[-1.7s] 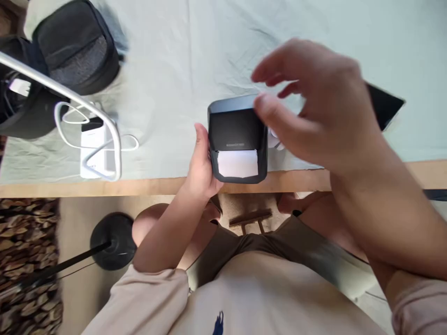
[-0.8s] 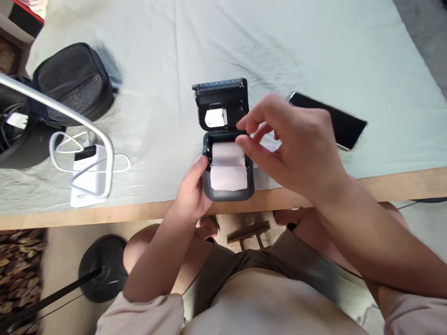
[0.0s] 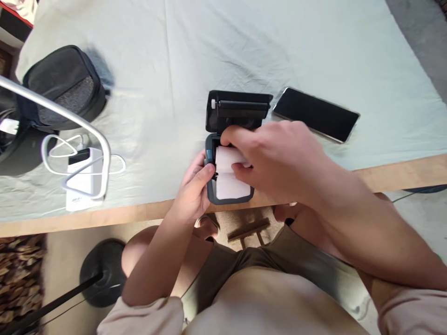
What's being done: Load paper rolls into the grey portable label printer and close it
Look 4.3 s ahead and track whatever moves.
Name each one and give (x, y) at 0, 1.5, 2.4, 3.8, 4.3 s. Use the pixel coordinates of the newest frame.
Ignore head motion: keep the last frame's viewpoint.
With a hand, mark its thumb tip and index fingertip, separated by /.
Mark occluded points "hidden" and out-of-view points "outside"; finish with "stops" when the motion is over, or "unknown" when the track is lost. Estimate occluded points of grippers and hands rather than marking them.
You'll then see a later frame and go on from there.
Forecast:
grey portable label printer: (230, 167) (221, 159) (221, 159) stops
white paper roll with wide black core: (230, 163) (264, 126) (264, 126) (264, 126) hidden
white paper roll with narrow core: hidden (271, 160) (268, 140) hidden (250, 136)
left hand: (214, 159)/(220, 149) (197, 149)/(213, 148) (198, 147)/(217, 144) (197, 148)/(213, 145) (201, 149)/(217, 145)
right hand: (242, 158)/(231, 151) (268, 146)/(273, 142) (274, 129)/(252, 122) unknown

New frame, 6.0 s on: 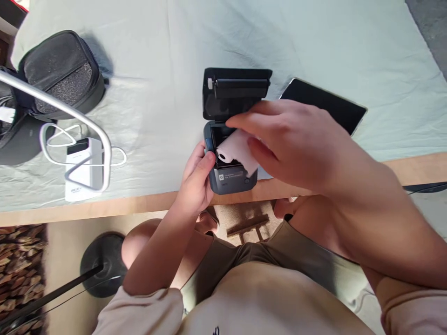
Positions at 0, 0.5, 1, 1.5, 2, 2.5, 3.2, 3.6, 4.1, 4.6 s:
grey portable label printer: (230, 158) (236, 162) (233, 162) (226, 152) (226, 151) (228, 155) (223, 152) (231, 154) (218, 157) (227, 159)
white paper roll with narrow core: (235, 149) (239, 159) (239, 162) (277, 107) (270, 116) (233, 135) (220, 150) (233, 156) (229, 169) (225, 184)
left hand: (212, 145)/(224, 138) (220, 152)/(230, 141) (217, 151)/(226, 146) (202, 139)/(221, 135) (202, 138)/(221, 136) (211, 142)/(223, 136) (205, 138)/(221, 138) (235, 166)/(212, 127) unknown
right hand: (252, 140)/(232, 136) (256, 157)/(239, 152) (256, 161)/(235, 154) (260, 127)/(260, 116) (265, 111)/(255, 94) (249, 142)/(228, 126) (228, 154)/(226, 158) (254, 127)/(262, 82) (230, 163)/(224, 128) (229, 162)/(227, 123)

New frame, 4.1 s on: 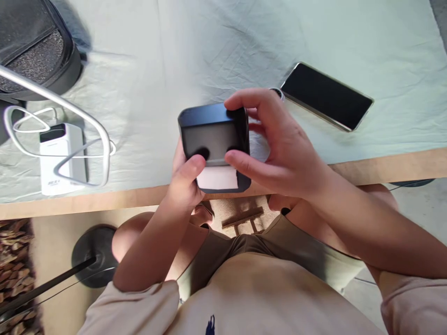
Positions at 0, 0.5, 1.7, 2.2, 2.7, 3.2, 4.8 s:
grey portable label printer: (215, 149) (224, 151) (233, 145) (234, 152) (225, 147) (218, 143) (220, 135)
white paper roll with wide black core: (277, 95) (277, 95) (277, 95) (277, 95) (277, 95) (277, 95) (232, 169)
white paper roll with narrow core: (226, 162) (222, 178) (233, 149) (236, 149) (284, 95) (274, 136) hidden
right hand: (228, 156)/(222, 115) (227, 155)/(225, 109) (255, 120)/(268, 108) (247, 149)/(243, 139) (296, 114)/(286, 70) (263, 152)/(257, 135) (233, 183)/(208, 165)

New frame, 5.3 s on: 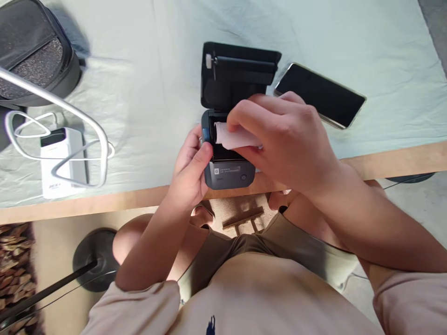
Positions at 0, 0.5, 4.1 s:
grey portable label printer: (228, 150) (221, 147) (217, 153)
white paper roll with wide black core: (234, 136) (219, 142) hidden
left hand: (208, 136)/(218, 127) (209, 140)/(210, 122) (178, 127)/(214, 134)
right hand: (231, 127)/(232, 133) (212, 163)/(222, 154) unknown

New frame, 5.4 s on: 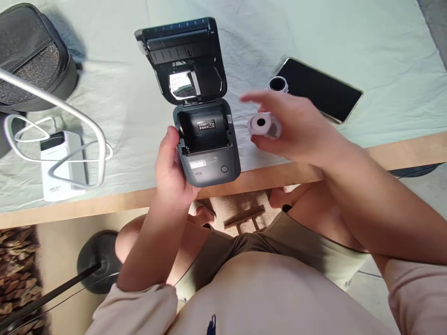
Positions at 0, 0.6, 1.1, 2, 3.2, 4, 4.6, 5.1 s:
grey portable label printer: (207, 143) (219, 147) (219, 146) (216, 148) (226, 147) (218, 145) (213, 144) (216, 142)
white paper roll with narrow core: (263, 126) (224, 135) (223, 144) (219, 176) (230, 140) (261, 100) (251, 132) (251, 131)
left hand: (170, 120)/(203, 117) (197, 128)/(215, 124) (220, 145)/(214, 127) (204, 140)/(213, 122) (201, 129)/(219, 125) (190, 129)/(209, 129) (182, 127)/(202, 125) (187, 126)/(209, 127)
right hand: (256, 136)/(242, 103) (239, 134)/(209, 128) (223, 159)/(231, 158) (215, 152)/(216, 111) (250, 104)/(259, 102) (274, 108)/(256, 87) (249, 135)/(242, 115) (272, 104)/(268, 70)

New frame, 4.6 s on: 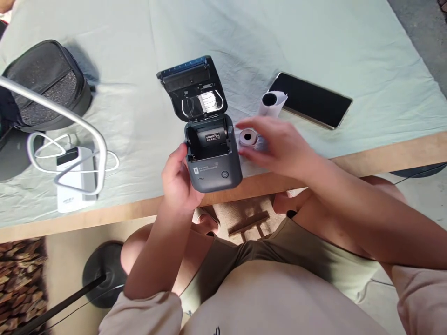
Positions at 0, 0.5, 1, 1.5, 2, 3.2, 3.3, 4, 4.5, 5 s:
grey portable label printer: (213, 154) (216, 152) (224, 159) (224, 159) (225, 161) (226, 155) (226, 154) (230, 163) (216, 158) (220, 161)
white paper roll with wide black core: (271, 104) (266, 100) (228, 147) (228, 162) (233, 186) (231, 174) (229, 154) (230, 162) (287, 65) (260, 99)
white paper roll with narrow core: (249, 140) (263, 128) stops
left hand: (184, 140)/(203, 137) (189, 139)/(208, 138) (206, 145)/(217, 135) (230, 162)/(217, 139) (222, 163)/(215, 134) (195, 140)/(213, 134) (197, 140)/(215, 134) (213, 152)/(220, 138) (189, 140)/(204, 142) (191, 143)/(208, 144)
right hand: (246, 144)/(239, 126) (267, 114)/(261, 84) (239, 143)/(218, 130) (240, 157)/(243, 153) (236, 154)/(227, 126) (235, 151)/(233, 126) (244, 129)/(253, 127) (237, 156)/(226, 144) (293, 71)/(277, 66) (270, 100)/(262, 77)

